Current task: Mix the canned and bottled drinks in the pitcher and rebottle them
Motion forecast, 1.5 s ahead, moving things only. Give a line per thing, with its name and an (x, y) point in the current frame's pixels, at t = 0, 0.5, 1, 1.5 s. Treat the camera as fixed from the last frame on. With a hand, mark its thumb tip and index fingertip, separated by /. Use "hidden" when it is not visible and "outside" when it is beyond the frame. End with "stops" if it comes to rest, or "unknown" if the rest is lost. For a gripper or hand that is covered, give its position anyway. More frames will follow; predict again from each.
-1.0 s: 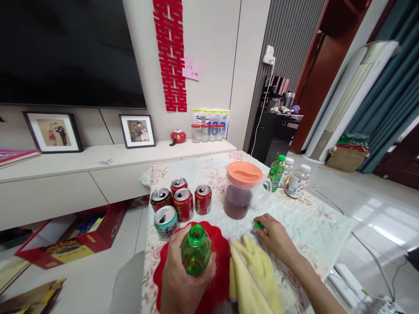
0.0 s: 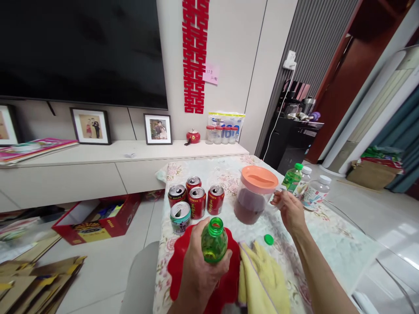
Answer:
green plastic bottle: (214, 242) (217, 240) (218, 240) (206, 233)
right hand: (281, 189)/(275, 193) (282, 189)/(284, 205) stops

